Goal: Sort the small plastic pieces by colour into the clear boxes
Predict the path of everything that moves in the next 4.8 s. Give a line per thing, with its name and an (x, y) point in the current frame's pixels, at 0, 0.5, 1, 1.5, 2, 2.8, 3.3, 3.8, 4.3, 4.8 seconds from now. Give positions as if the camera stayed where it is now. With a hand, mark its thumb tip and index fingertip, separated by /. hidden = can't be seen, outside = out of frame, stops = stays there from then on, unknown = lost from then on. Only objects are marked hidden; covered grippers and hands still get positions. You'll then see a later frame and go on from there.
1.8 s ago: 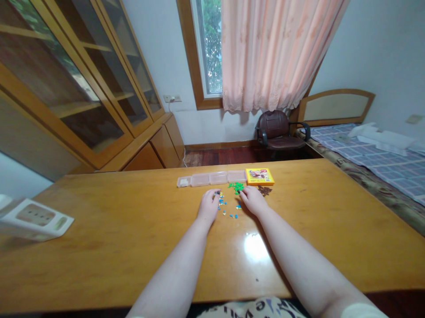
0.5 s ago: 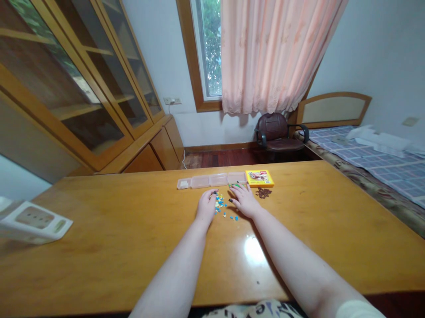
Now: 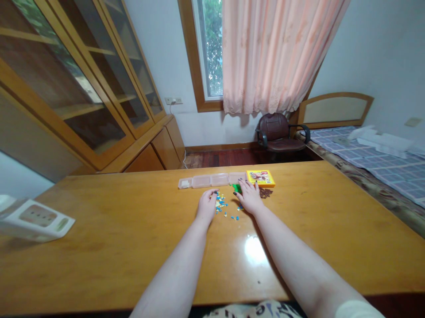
blue plastic pieces: (222, 205) (222, 205) (222, 205) (222, 205) (222, 205) (222, 205) (220, 204) (218, 202) (211, 201) (218, 202)
yellow plastic pieces: (220, 201) (220, 201) (220, 201) (220, 201) (220, 201) (220, 201) (218, 201) (214, 201) (209, 202) (217, 202)
right hand: (236, 192)/(238, 181) (229, 196)/(232, 186) (230, 193)/(231, 185) (231, 192)/(232, 186) (231, 193)/(231, 186) (254, 182)/(251, 187) (231, 211)/(233, 198) (212, 212)/(216, 193) (214, 201)/(211, 193) (228, 197)/(228, 190)

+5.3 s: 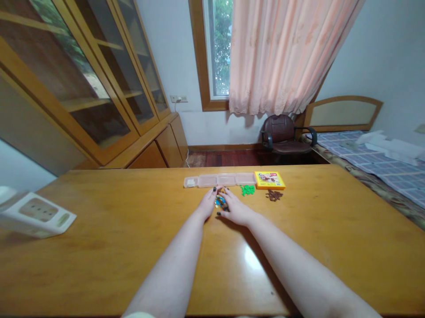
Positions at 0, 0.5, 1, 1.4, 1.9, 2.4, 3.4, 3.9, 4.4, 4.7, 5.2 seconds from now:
yellow plastic pieces: (219, 203) (227, 206) (227, 206) (227, 206) (225, 205) stops
left hand: (217, 189)/(223, 187) (218, 199)/(226, 197) (221, 202)/(228, 198) (220, 201)/(226, 195) (214, 199)/(221, 198) (214, 198)/(220, 194) (215, 197)/(219, 194) (213, 197)/(218, 196) (214, 197)/(218, 196) (213, 197)/(217, 196) (214, 199)/(219, 198)
right hand: (222, 212)/(220, 193) (235, 198)/(232, 201) (234, 193)/(234, 197) (231, 196)/(232, 200) (232, 192)/(234, 199) (225, 205)/(223, 194) (228, 201)/(225, 199) stops

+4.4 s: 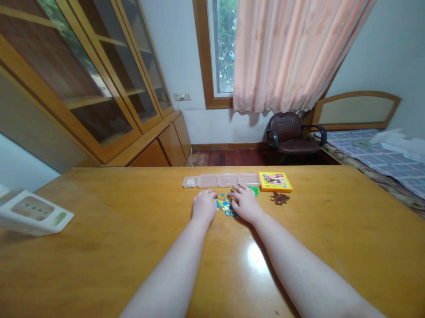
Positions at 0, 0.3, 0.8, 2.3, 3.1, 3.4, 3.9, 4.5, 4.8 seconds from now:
left hand: (214, 198)/(219, 197) (213, 198)/(217, 197) (214, 200)/(219, 199) (217, 200)/(221, 202) (218, 200)/(225, 200) (222, 204)/(229, 205) (217, 201)/(224, 203) (225, 206)/(232, 206) (222, 204)/(229, 201)
right hand: (232, 201)/(228, 197) (230, 203)/(226, 198) (231, 201)/(227, 198) (229, 207)/(223, 206) (230, 199)/(227, 205) (233, 194)/(230, 198) (234, 194)/(232, 200) (236, 191)/(233, 198) (235, 195)/(233, 205)

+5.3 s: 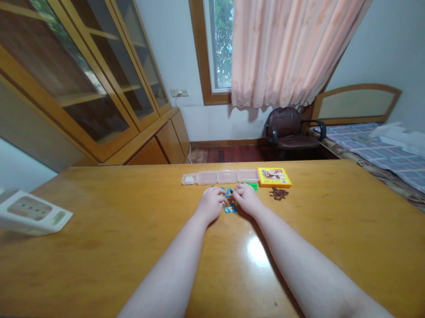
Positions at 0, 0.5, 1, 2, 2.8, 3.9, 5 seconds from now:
blue plastic pieces: (230, 201) (229, 199) (228, 198) (226, 191) (226, 190) (228, 196) (228, 196)
yellow plastic pieces: (228, 208) (229, 209) (223, 204) (216, 201) stops
left hand: (220, 200)/(228, 205) (222, 202)/(230, 207) (218, 198)/(225, 201) (209, 195)/(216, 195) (205, 193)/(214, 190) (202, 233)/(202, 214) (221, 227)/(221, 209)
right hand: (233, 192)/(233, 202) (233, 193)/(235, 203) (231, 198)/(232, 208) (224, 207)/(220, 204) (214, 227)/(208, 212) (235, 189)/(230, 196) (235, 189)/(230, 196)

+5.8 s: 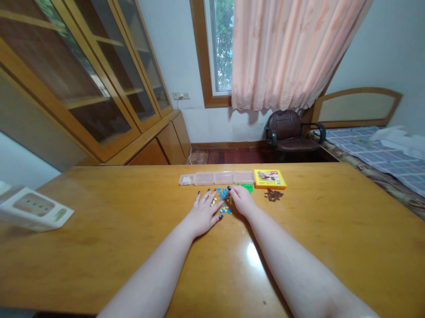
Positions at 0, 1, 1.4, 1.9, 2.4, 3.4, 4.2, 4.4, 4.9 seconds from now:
left hand: (220, 217)/(224, 203) (214, 207)/(222, 204) (215, 212)/(222, 216) (212, 210)/(221, 212) (213, 211)/(223, 213) (212, 209)/(219, 212) (212, 211)/(222, 207) stops
right hand: (230, 190)/(228, 198) (233, 188)/(230, 197) (231, 188)/(230, 198) (231, 188)/(231, 199) (225, 196)/(225, 206) (226, 198)/(226, 209) (227, 195)/(227, 207) stops

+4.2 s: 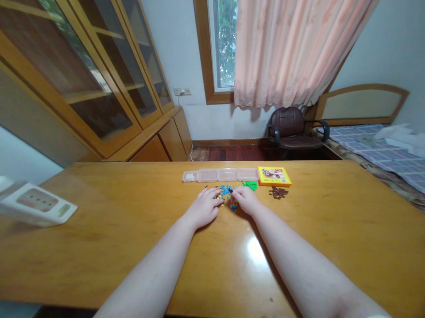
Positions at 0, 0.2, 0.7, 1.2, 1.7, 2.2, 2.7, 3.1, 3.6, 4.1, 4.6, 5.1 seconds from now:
yellow plastic pieces: (220, 198) (220, 198) (220, 197) (216, 194) (213, 191) (213, 190) (217, 199) (217, 200) (218, 201) (218, 201) (218, 201) (220, 204)
left hand: (216, 208)/(226, 203) (216, 208)/(226, 203) (219, 209)/(229, 203) (218, 211)/(226, 210) (221, 219)/(233, 210) (226, 220)/(234, 205) (217, 203)/(217, 189) (220, 207)/(220, 190) (221, 212)/(218, 194) (221, 212)/(217, 195) (219, 207)/(220, 192) (223, 214)/(220, 198)
right hand: (231, 192)/(231, 204) (232, 190)/(232, 203) (231, 192)/(234, 205) (228, 196)/(234, 210) (235, 186)/(236, 199) (238, 183)/(236, 194) (234, 186)/(233, 196) (231, 189)/(232, 201) (242, 181)/(237, 188) (246, 178)/(246, 187) (232, 186)/(236, 195) (233, 187)/(236, 196)

